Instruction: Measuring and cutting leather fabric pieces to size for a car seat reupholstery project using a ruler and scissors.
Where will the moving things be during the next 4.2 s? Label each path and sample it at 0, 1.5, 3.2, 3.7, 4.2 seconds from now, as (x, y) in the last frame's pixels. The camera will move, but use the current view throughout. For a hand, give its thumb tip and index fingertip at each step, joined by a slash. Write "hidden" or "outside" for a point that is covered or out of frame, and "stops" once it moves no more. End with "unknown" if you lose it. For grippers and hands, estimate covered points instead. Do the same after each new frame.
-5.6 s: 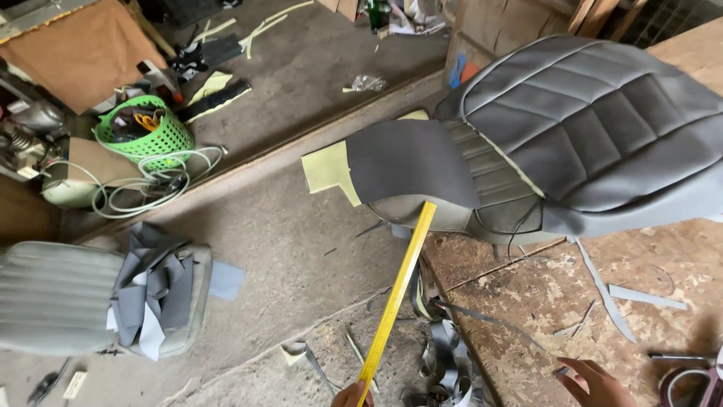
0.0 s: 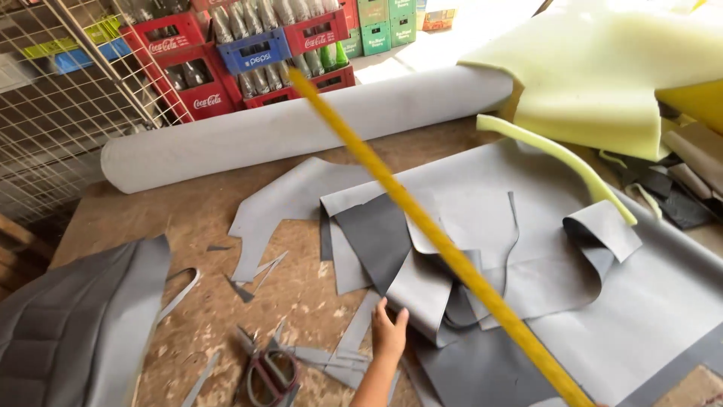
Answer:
maroon-handled scissors: (265, 371) (265, 371) hidden (308, 361) hidden
rectangular gray leather piece: (418, 292) (342, 385) (345, 373) (345, 373) (352, 390)
curled gray leather strip: (458, 305) (458, 305) (458, 305) (458, 305) (383, 285)
left hand: (403, 306)/(382, 294) outside unknown

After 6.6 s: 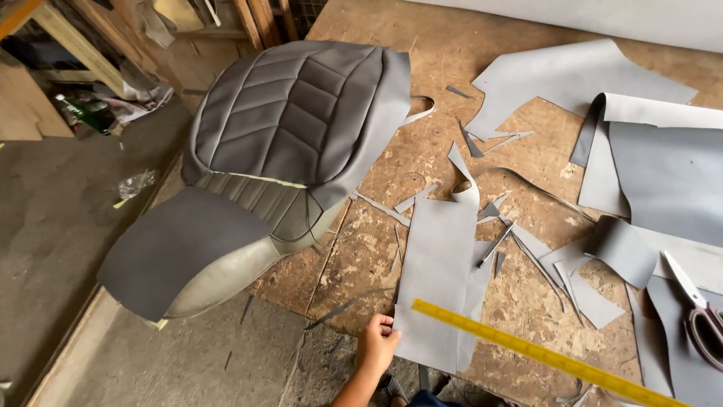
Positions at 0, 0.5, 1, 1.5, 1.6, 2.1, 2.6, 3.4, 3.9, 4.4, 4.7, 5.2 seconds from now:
long yellow ruler: hidden (558, 362) (575, 351) (521, 350) (505, 346) (450, 331) (459, 332) (552, 282) (521, 273) (553, 279) (511, 287) (533, 300)
black and silver pen: (495, 244) (495, 244) (495, 244) (484, 248) (485, 246) (436, 282) (440, 290) (575, 300) (523, 260) (435, 230) (555, 269) (590, 332)
rectangular gray leather piece: (436, 280) (433, 273) (433, 273) (430, 274) (432, 272) (431, 264) (431, 257) (437, 275) (431, 269) (428, 274) (431, 263) (430, 280)
left hand: (398, 332)/(392, 322) (425, 351)/(435, 329) (428, 353)/(431, 326) (425, 352)/(426, 324) (425, 351)/(427, 325) (419, 346)/(427, 321) (420, 355)/(427, 322) (453, 288)/(449, 260) (453, 290)/(450, 262) (452, 289)/(447, 260) (450, 310)/(444, 280) (437, 277)/(432, 248)

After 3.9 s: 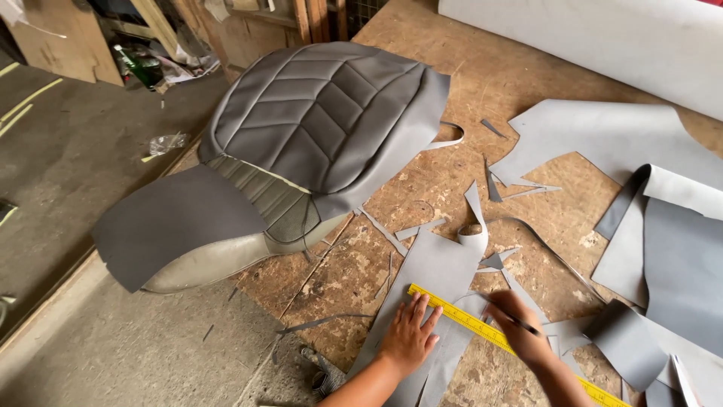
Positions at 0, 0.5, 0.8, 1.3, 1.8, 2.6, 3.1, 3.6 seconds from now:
long yellow ruler: (508, 345) (547, 358) (499, 354) (525, 382) (392, 396) (405, 378) (413, 359) (416, 354)
black and silver pen: (520, 323) (432, 267) (550, 342) outside outside outside (469, 307) (474, 300)
rectangular gray leather piece: (420, 305) (416, 309) (422, 300) (415, 319) (415, 319) (408, 316) (416, 304) (416, 304)
left hand: (437, 335)/(440, 305) (436, 334)/(439, 301) (428, 357)/(430, 322) (421, 320)/(424, 287) (412, 362)/(429, 319) (397, 378)/(422, 342) stops
right hand: (487, 306)/(486, 301) (416, 272)/(418, 278) (540, 343)/(542, 328) outside/(554, 400) outside outside (460, 303)/(465, 301) (470, 306)/(461, 291)

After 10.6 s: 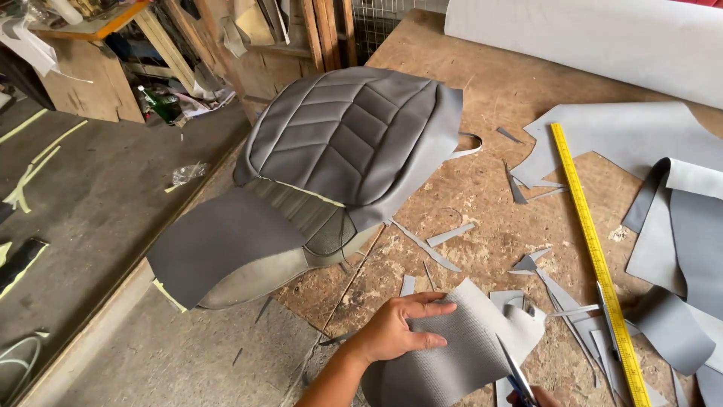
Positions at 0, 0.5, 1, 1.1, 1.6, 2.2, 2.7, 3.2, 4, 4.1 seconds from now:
maroon-handled scissors: hidden hidden hidden (511, 345) (365, 338) (356, 328) (281, 287) (317, 273) (234, 284) (230, 266)
rectangular gray leather piece: (452, 350) (440, 371) (429, 374) (426, 372) (323, 321) (298, 331) (257, 296) (303, 295) (228, 306) (223, 292)
car seat with quilted gray cover: (328, 170) (328, 170) (328, 170) (328, 170) (328, 170) (328, 170) (328, 170) (301, 174) (250, 169) (250, 169)
dark gray curved leather panel: (217, 241) (217, 241) (217, 241) (217, 241) (217, 241) (217, 241) (217, 241) (222, 237) (198, 223) (198, 223)
left hand: (441, 344)/(451, 306) (437, 369)/(452, 332) (426, 362)/(437, 338) (417, 349)/(425, 318) (320, 370)/(323, 313) (263, 344)/(267, 322) (221, 324)/(221, 318) (181, 269)/(190, 264) (218, 277)/(233, 273) (223, 276)/(235, 264)

